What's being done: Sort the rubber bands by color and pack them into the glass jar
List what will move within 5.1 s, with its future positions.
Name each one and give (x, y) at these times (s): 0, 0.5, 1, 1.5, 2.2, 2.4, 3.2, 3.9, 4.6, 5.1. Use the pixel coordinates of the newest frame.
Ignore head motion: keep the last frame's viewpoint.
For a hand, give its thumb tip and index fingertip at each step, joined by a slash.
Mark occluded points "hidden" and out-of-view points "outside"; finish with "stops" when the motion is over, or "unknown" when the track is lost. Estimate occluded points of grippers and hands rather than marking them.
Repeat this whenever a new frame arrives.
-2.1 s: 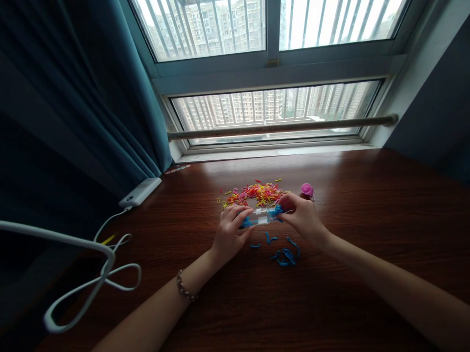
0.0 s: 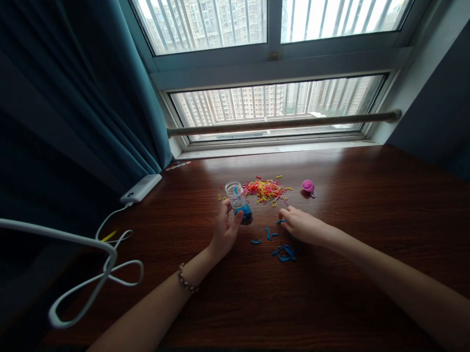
clear glass jar: (239, 201) (240, 203) (240, 202) (241, 202) (251, 208) (254, 209) (255, 210) (238, 199) (244, 201) (245, 202)
bunch of blue rubber bands: (285, 253) (284, 252) (283, 251) (279, 249) (282, 221) (280, 201) (267, 208) hidden hidden hidden
left hand: (241, 212)/(239, 201) (243, 213)/(240, 201) (243, 212)/(240, 201) (244, 213)/(240, 201) (251, 217)/(247, 203) (253, 220)/(250, 205) (255, 222)/(252, 206) (240, 209)/(238, 198) (245, 212)/(242, 200) (246, 213)/(242, 200)
right hand: (282, 223)/(281, 222) (259, 249)/(260, 241) (286, 250)/(281, 252) (285, 268)/(273, 239) (281, 224)/(279, 223) (280, 201)/(280, 199) (277, 204)/(275, 205) (273, 224)/(272, 219) (292, 240)/(287, 243) (285, 253)/(282, 255)

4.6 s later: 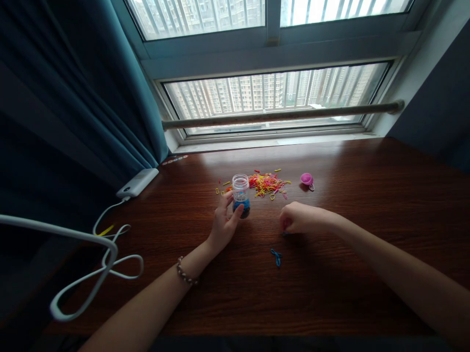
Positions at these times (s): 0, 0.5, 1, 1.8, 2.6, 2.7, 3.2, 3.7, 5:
clear glass jar: (241, 195) (242, 195) (249, 198) (255, 205) (347, 169) stops
small bunch of blue rubber bands: (276, 257) (276, 255) (271, 255) (262, 203) hidden hidden hidden hidden hidden
left hand: (242, 206)/(239, 193) (243, 207)/(240, 193) (248, 211)/(244, 196) (253, 218)/(250, 201) (249, 213)/(250, 198) (248, 213)/(250, 198) (246, 210)/(251, 205) (245, 206)/(250, 206) (214, 192)/(217, 191)
right hand: (290, 232)/(284, 235) (283, 245)/(280, 247) (278, 253)/(275, 254) (274, 195)/(268, 190) (340, 175)/(349, 167) (342, 175)/(350, 169) (335, 182)/(346, 172) (340, 183)/(367, 166) (291, 190)/(287, 191)

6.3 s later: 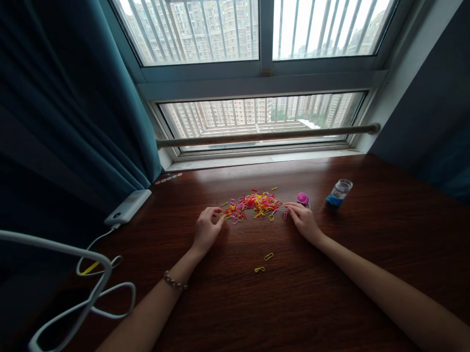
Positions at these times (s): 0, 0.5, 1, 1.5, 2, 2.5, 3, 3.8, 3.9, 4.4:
yellow rubber band: hidden hidden (270, 218) (270, 218) (267, 252) (259, 251) stops
left hand: (226, 217)/(224, 215) (223, 219)/(224, 220) (225, 217)/(226, 221) (228, 223)/(228, 220) (236, 227)/(236, 229) (225, 219)/(224, 217) (226, 217)/(226, 220) (227, 221)/(226, 221) (227, 221)/(226, 222) (223, 218)/(225, 221)
right hand: (289, 209)/(283, 207) (291, 208)/(293, 205) (281, 227)/(279, 228) (274, 232)/(267, 223) (275, 249)/(271, 255) (264, 230)/(255, 221) (267, 220)/(259, 213) (264, 234)/(254, 228) (264, 227)/(256, 219) (270, 217)/(264, 214)

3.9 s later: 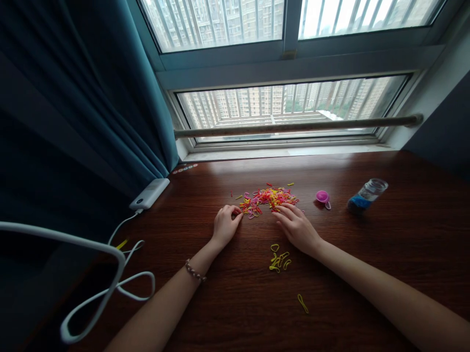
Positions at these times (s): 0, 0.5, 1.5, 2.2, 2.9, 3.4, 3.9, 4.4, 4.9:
yellow rubber band: hidden (241, 212) (265, 309) stops
left hand: (241, 214)/(241, 215) (238, 211)/(241, 214) (238, 209)/(241, 201) (237, 211)/(244, 210) (236, 210)/(243, 206) (239, 209)/(239, 209) (264, 240)/(270, 237) (268, 245)/(275, 240) (237, 203)/(239, 199)
right hand: (281, 224)/(272, 215) (288, 214)/(281, 210) (279, 246)/(269, 231) (281, 218)/(276, 216) (286, 216)/(279, 217) (288, 212)/(286, 215) (283, 247)/(284, 249) (288, 214)/(284, 208) (292, 210)/(287, 208)

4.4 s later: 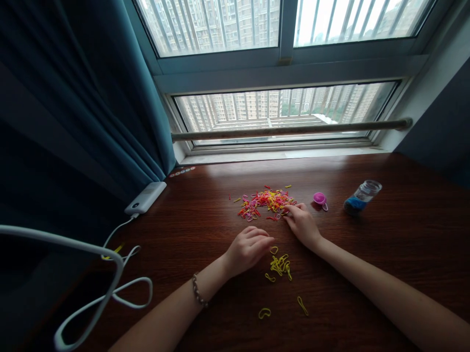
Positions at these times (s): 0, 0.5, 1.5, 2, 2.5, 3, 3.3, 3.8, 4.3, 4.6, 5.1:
yellow rubber band: hidden hidden hidden hidden hidden (250, 206) (279, 235) (280, 238) stops
left hand: (267, 248)/(274, 242) (235, 206)/(237, 202) (286, 261)/(285, 260) (240, 203)/(239, 202) (240, 203)/(240, 205) (251, 206)/(251, 212) (279, 237)/(277, 242) (249, 205)/(249, 207) (246, 205)/(246, 204) stops
right hand: (286, 216)/(282, 210) (290, 213)/(285, 210) (292, 192)/(284, 188) (292, 187)/(286, 188) (284, 236)/(277, 235) (297, 201)/(293, 200) (297, 202)/(292, 200) (291, 211)/(280, 209) (297, 203)/(291, 202) (297, 202)/(294, 199) (291, 211)/(287, 211)

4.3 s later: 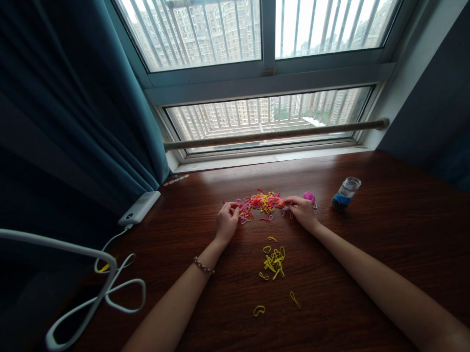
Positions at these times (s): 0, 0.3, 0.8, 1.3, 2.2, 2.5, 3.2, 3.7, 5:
left hand: (239, 208)/(239, 207) (239, 208)/(240, 207) (238, 210)/(238, 209) (240, 216)/(240, 215) (238, 208)/(237, 207) (239, 208)/(235, 206) (239, 208)/(240, 206) (245, 211)/(244, 207) (247, 217)/(249, 218)
right hand: (287, 203)/(282, 202) (288, 202)/(284, 200) (281, 211)/(278, 212) (272, 227)/(269, 229) (277, 211)/(272, 212) (276, 212)/(272, 211) (276, 213)/(272, 212) (276, 213)/(269, 213) (273, 226)/(263, 222)

